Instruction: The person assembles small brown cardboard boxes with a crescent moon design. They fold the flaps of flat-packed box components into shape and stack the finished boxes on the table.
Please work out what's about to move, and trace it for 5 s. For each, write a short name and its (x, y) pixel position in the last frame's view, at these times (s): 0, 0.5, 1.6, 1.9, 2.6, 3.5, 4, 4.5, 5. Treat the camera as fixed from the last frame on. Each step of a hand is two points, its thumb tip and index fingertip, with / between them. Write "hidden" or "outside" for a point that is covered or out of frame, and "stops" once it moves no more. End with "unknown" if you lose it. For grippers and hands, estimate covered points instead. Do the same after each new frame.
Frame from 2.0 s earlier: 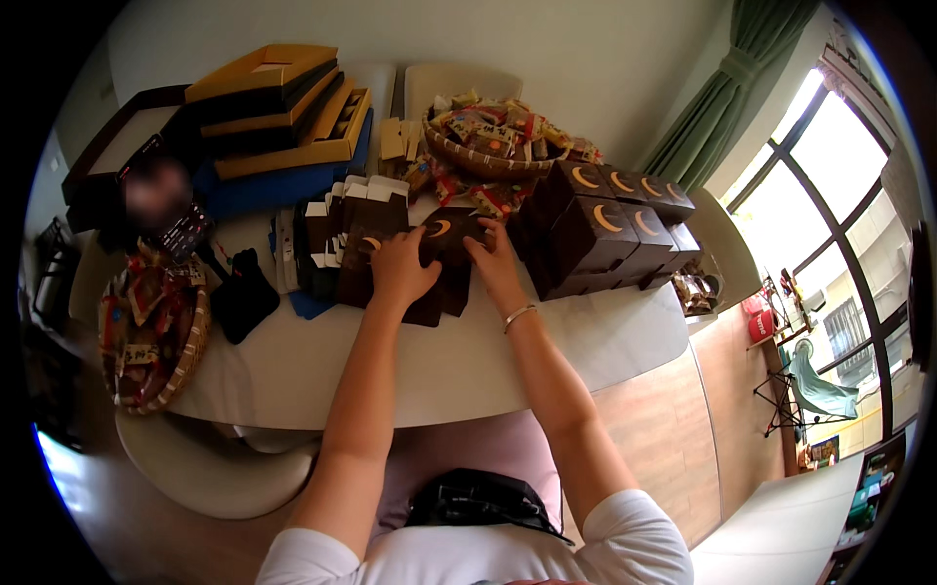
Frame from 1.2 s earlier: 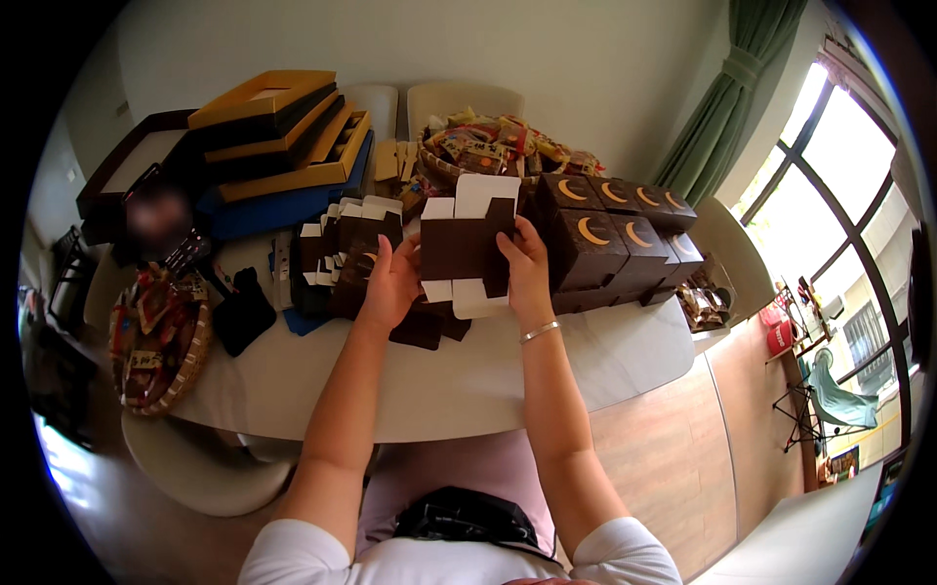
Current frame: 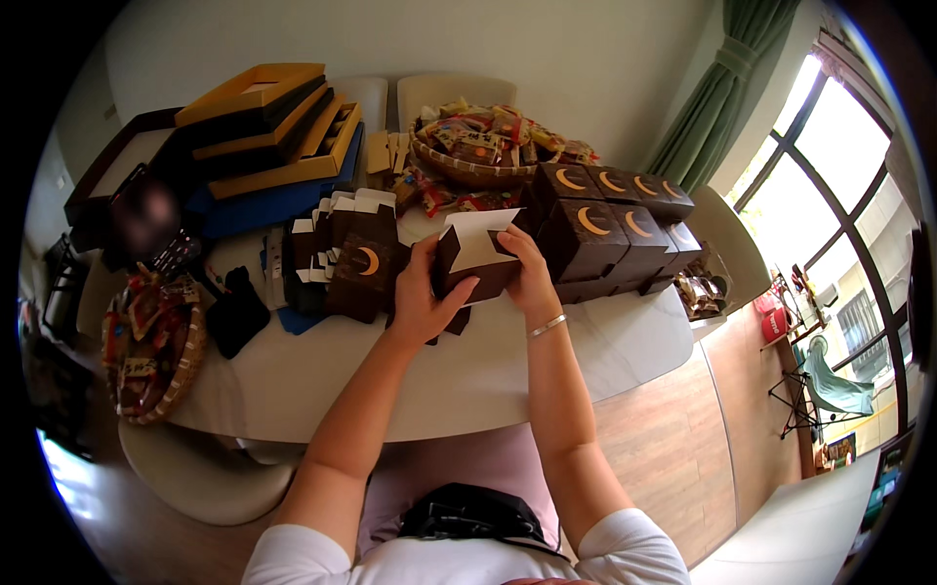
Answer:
small brown crescent moon box: (477, 259) (478, 272) (475, 253) (475, 257) (468, 259) (467, 259) (465, 259) (484, 275) (482, 224)
left hand: (473, 278)/(444, 234) (471, 269)/(461, 241) (481, 291)/(445, 218) (482, 298)/(459, 226) (467, 294)/(462, 228) (472, 291)/(450, 217) (467, 291)/(445, 213) (472, 313)/(485, 240) (448, 252)/(397, 212)
right hand: (501, 233)/(481, 220) (500, 231)/(485, 225) (495, 226)/(487, 216) (488, 232)/(481, 214) (485, 231)/(469, 217) (476, 239)/(468, 213) (461, 257)/(460, 214) (490, 226)/(462, 221) (513, 219)/(517, 191)

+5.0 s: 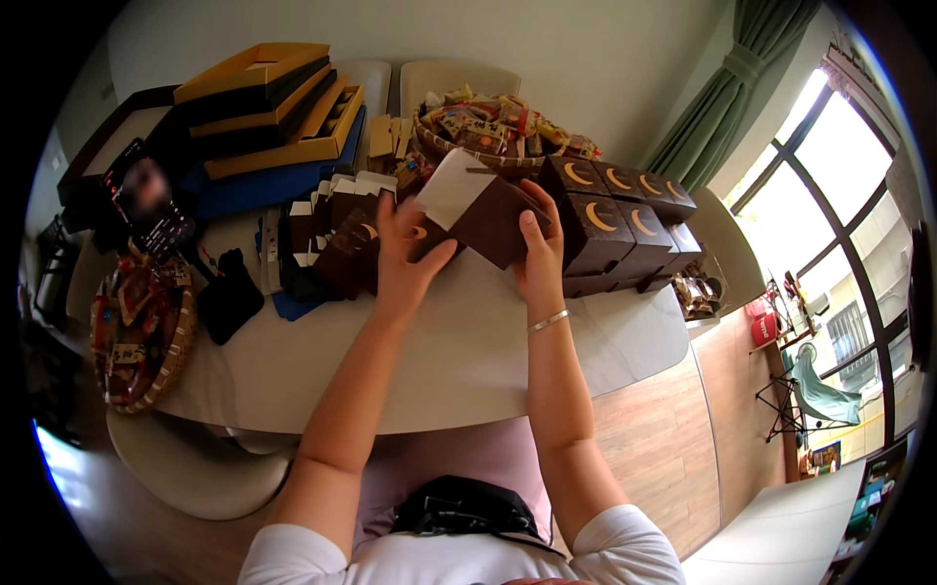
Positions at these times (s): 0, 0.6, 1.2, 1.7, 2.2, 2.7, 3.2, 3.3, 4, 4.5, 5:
small brown crescent moon box: (488, 214) (472, 231) (492, 249) (484, 258) (482, 258) (471, 249) (466, 244) (466, 244) (457, 246) (449, 246) (448, 227)
left hand: (452, 241)/(400, 197) (458, 242)/(441, 205) (480, 261)/(467, 209) (470, 256)/(470, 229) (479, 268)/(468, 225) (481, 283)/(457, 222) (473, 275)/(455, 217) (473, 274)/(452, 213) (472, 272)/(447, 199) (476, 267)/(444, 210) (407, 215)/(439, 208)
right hand: (520, 210)/(524, 183) (493, 228)/(493, 201) (541, 210)/(519, 210) (499, 223)/(493, 217) (491, 225)/(489, 215) (486, 225)/(485, 213) (491, 223)/(478, 206) (484, 223)/(473, 207) (458, 236)/(457, 206) (454, 244)/(460, 213) (449, 270)/(472, 187)

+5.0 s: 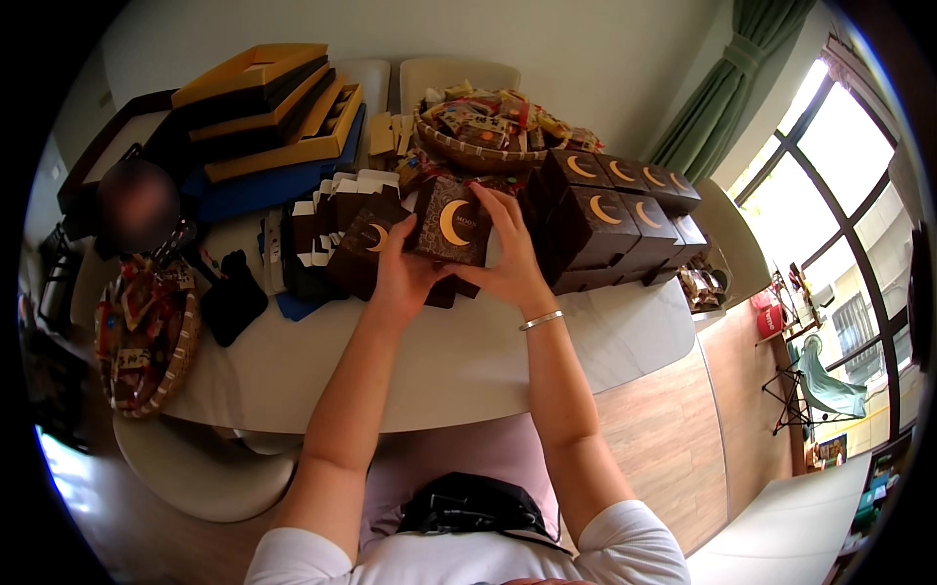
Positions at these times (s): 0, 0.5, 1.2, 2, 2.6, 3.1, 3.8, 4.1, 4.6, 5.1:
small brown crescent moon box: (451, 224) (443, 208) (683, 238) (662, 225) (680, 224) stops
small brown crescent moon box: (445, 290) (445, 290) (445, 290) (445, 290) (447, 256) (448, 233) (459, 197) (454, 240) (476, 247) (483, 236)
left hand: (410, 212)/(442, 204) (439, 224)/(405, 190) (630, 244)/(637, 209) (632, 250)/(648, 214) (437, 261)/(410, 234) (431, 242)/(414, 220) (399, 206)/(407, 205) (421, 208)/(426, 204) (461, 229)/(454, 213) (482, 254)/(463, 212)
right hand: (453, 267)/(475, 182) (461, 244)/(489, 184) (706, 245)/(699, 242) (692, 235)/(685, 230) (478, 275)/(494, 276) (469, 241)/(477, 245) (489, 229)/(484, 223) (500, 229)/(485, 225) (487, 224)/(486, 210) (521, 213)/(497, 199)

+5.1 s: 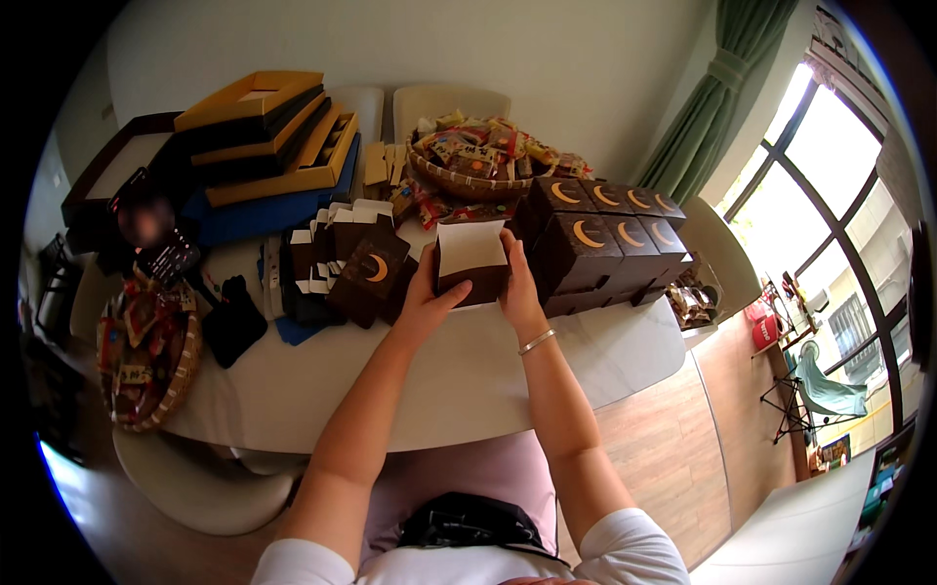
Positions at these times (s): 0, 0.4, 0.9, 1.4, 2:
small brown crescent moon box: (471, 263) (481, 271) (474, 283) (480, 273) (475, 275)
left hand: (471, 280)/(453, 241) (471, 284)/(453, 242) (459, 274)/(454, 253) (478, 280)/(455, 247) (486, 304)/(459, 248)
right hand: (508, 240)/(485, 227) (501, 251)/(488, 245) (493, 245)/(480, 239) (502, 240)/(493, 242) (489, 250)/(480, 236)

